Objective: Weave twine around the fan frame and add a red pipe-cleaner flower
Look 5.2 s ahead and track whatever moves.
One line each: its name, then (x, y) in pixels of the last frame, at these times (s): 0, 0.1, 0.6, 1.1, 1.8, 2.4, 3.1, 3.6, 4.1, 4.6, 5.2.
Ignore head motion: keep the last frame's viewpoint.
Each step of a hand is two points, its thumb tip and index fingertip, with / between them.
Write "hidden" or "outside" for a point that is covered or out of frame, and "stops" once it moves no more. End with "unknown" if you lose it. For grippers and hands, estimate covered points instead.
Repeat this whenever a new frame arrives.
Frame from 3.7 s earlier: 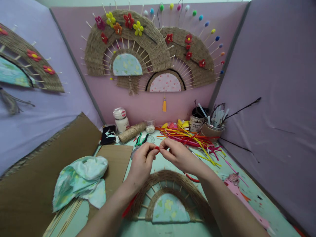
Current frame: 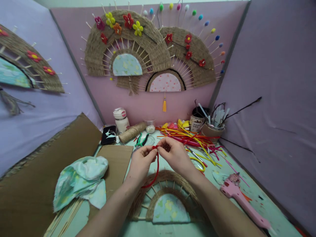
left hand: (159, 149)/(158, 151) (159, 148)/(157, 150) (154, 144)/(155, 146) (156, 149)/(154, 149) (156, 150)/(155, 153) (156, 151)/(156, 153) (157, 154)/(158, 156) (158, 149)/(159, 152) (158, 148)/(157, 151) (156, 146)/(155, 148) (159, 149)/(156, 146)

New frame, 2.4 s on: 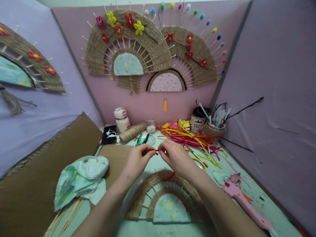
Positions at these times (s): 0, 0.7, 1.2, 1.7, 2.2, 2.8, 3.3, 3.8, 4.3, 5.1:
left hand: (156, 151)/(156, 153) (158, 153)/(159, 156) (159, 149)/(160, 152) (159, 148)/(158, 151) (156, 146)/(156, 148) (160, 148)/(157, 146) (158, 150)/(157, 145) (159, 154)/(158, 146) (161, 154)/(156, 148) (153, 149)/(149, 143)
right hand: (161, 150)/(160, 153) (159, 148)/(157, 152) (158, 146)/(158, 147) (159, 148)/(158, 147) (157, 145)/(156, 145) (158, 144)/(158, 145) (163, 141)/(161, 146) (160, 152)/(156, 155) (160, 153)/(158, 156) (158, 148)/(155, 144)

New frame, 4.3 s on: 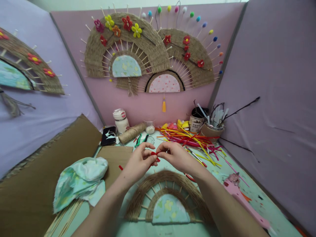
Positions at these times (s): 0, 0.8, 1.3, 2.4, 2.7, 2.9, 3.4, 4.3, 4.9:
left hand: (160, 155)/(155, 149) (152, 149)/(147, 144) (154, 153)/(153, 146) (156, 155)/(154, 149) (158, 152)/(155, 147) (155, 149)/(155, 149) (157, 156)/(154, 150) (152, 150)/(152, 145) (154, 149)/(152, 148)
right hand: (159, 154)/(156, 157) (157, 149)/(153, 145) (157, 150)/(156, 154) (157, 154)/(157, 155) (159, 152)/(158, 154) (159, 153)/(159, 155) (157, 155)/(158, 157) (153, 156)/(154, 164) (151, 156)/(154, 164)

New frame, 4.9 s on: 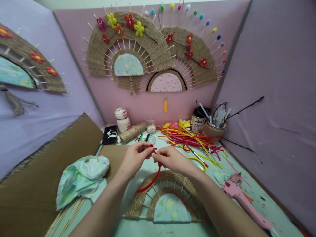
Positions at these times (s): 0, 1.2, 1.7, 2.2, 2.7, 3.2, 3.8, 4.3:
red pipe cleaner: (155, 153) (155, 153) (154, 151) (154, 150) (152, 147) (155, 151) (154, 150) (152, 150)
right hand: (153, 155)/(155, 164) (157, 143)/(158, 145) (155, 146)/(156, 145) (156, 144)/(155, 146) (156, 145)/(155, 148) (156, 147)/(157, 151) (155, 145)/(157, 148) (156, 144)/(156, 148)

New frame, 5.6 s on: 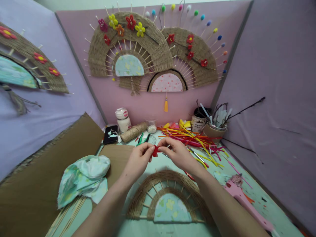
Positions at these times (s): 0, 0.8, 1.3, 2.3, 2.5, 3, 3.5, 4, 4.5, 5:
red pipe cleaner: (155, 151) (155, 150) (157, 150) (156, 151) (156, 152) (157, 158) stops
left hand: (155, 146)/(156, 153) (154, 145)/(155, 152) (156, 149)/(157, 152) (158, 147)/(157, 151) (157, 147)/(157, 151) (159, 153)/(158, 150) (160, 152)/(157, 153) (162, 151)/(160, 151) stops

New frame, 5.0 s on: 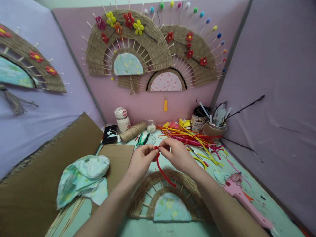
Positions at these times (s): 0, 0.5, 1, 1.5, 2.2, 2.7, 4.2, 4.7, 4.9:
red pipe cleaner: (157, 157) (157, 153) (152, 152) (156, 156) (159, 162) (154, 152) (158, 160) (158, 158) (158, 157)
left hand: (161, 149)/(159, 151) (155, 144)/(156, 147) (155, 145)/(153, 146) (159, 149)/(156, 148) (161, 157)/(160, 155) (155, 145)/(154, 145) (159, 158)/(160, 160) (159, 154)/(159, 156) (159, 154)/(160, 157)
right hand: (160, 148)/(160, 151) (161, 146)/(160, 150) (156, 149)/(161, 153) (159, 148)/(160, 152) (158, 154)/(159, 154) (156, 153)/(158, 160) (169, 153)/(170, 159) (163, 157)/(162, 159) (166, 156)/(164, 159)

